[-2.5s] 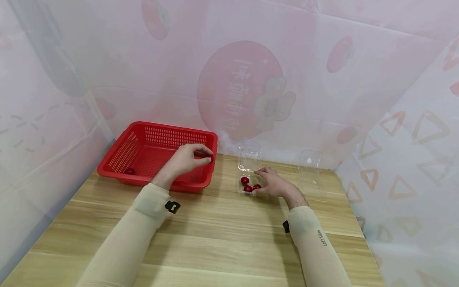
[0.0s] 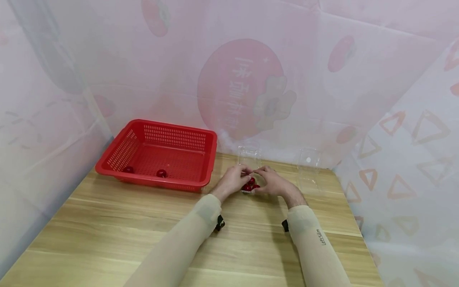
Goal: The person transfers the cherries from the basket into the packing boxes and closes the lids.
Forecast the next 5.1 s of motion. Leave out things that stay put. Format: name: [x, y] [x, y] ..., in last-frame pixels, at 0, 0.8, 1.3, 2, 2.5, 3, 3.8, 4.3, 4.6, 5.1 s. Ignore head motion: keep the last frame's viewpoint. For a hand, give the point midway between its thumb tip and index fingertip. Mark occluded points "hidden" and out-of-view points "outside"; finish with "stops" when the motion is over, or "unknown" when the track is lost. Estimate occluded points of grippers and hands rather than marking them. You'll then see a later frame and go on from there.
left hand: [246, 174] [241, 184] [249, 181] [245, 181] [236, 190] [232, 194] stops
right hand: [246, 180] [248, 180] [246, 180] [246, 180] [246, 182] [245, 181] [256, 156] [257, 155] [259, 154] [258, 158]

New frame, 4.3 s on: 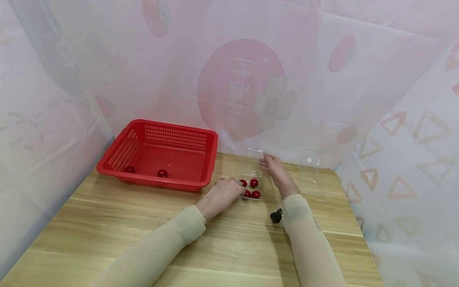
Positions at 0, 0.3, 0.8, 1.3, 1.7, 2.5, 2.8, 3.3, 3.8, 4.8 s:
left hand: [233, 194] [233, 195] [234, 195] [234, 196] [233, 198] [230, 192] [232, 186] [234, 179] stops
right hand: [258, 155] [259, 154] [258, 158] [251, 167] [247, 176] [244, 185] [244, 185] [244, 181] [250, 180] [253, 185]

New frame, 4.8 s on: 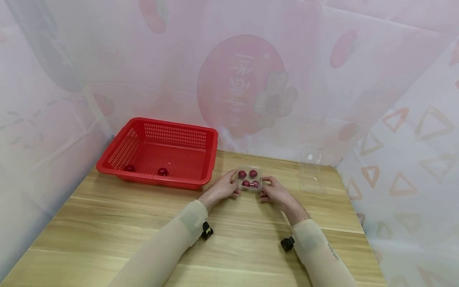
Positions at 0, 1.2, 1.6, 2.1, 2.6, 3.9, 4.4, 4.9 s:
red cherry: [253, 173] [254, 173] [255, 173] [256, 173] hidden hidden hidden [290, 165]
clear plastic clamshell box: [249, 179] [249, 177] [251, 177] [251, 177] [253, 178] [280, 168] [282, 167] [284, 169]
left hand: [232, 175] [236, 175] [233, 175] [234, 177] [236, 179] [239, 180] [242, 179] [234, 169]
right hand: [253, 183] [252, 184] [254, 183] [252, 174] [243, 179] [271, 167] [274, 167] [278, 165]

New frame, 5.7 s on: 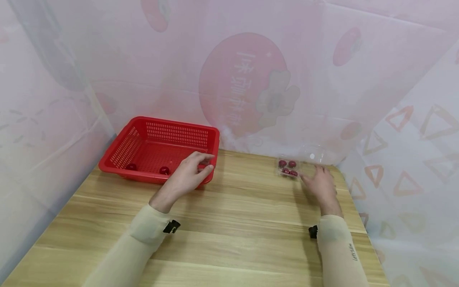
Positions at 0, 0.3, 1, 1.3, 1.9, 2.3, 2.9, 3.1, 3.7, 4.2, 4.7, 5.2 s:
clear clamshell box with white sticker: [313, 167] [313, 167] [312, 169] [311, 165] [287, 157] [269, 158] [250, 166] [249, 168] [251, 166] [251, 166] [249, 170] [248, 170]
left hand: [208, 162] [207, 165] [207, 171] stops
right hand: [301, 169] [305, 174] [308, 177] [306, 173] [283, 167] [266, 168] [250, 175] [248, 178] [247, 181] [248, 174] [250, 172] [251, 173]

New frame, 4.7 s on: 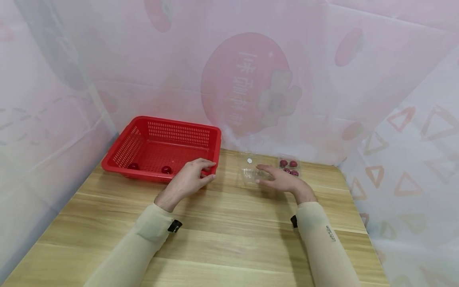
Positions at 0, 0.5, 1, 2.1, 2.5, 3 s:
right hand: [251, 172] [253, 173] [251, 175] [246, 182] [246, 183] unknown

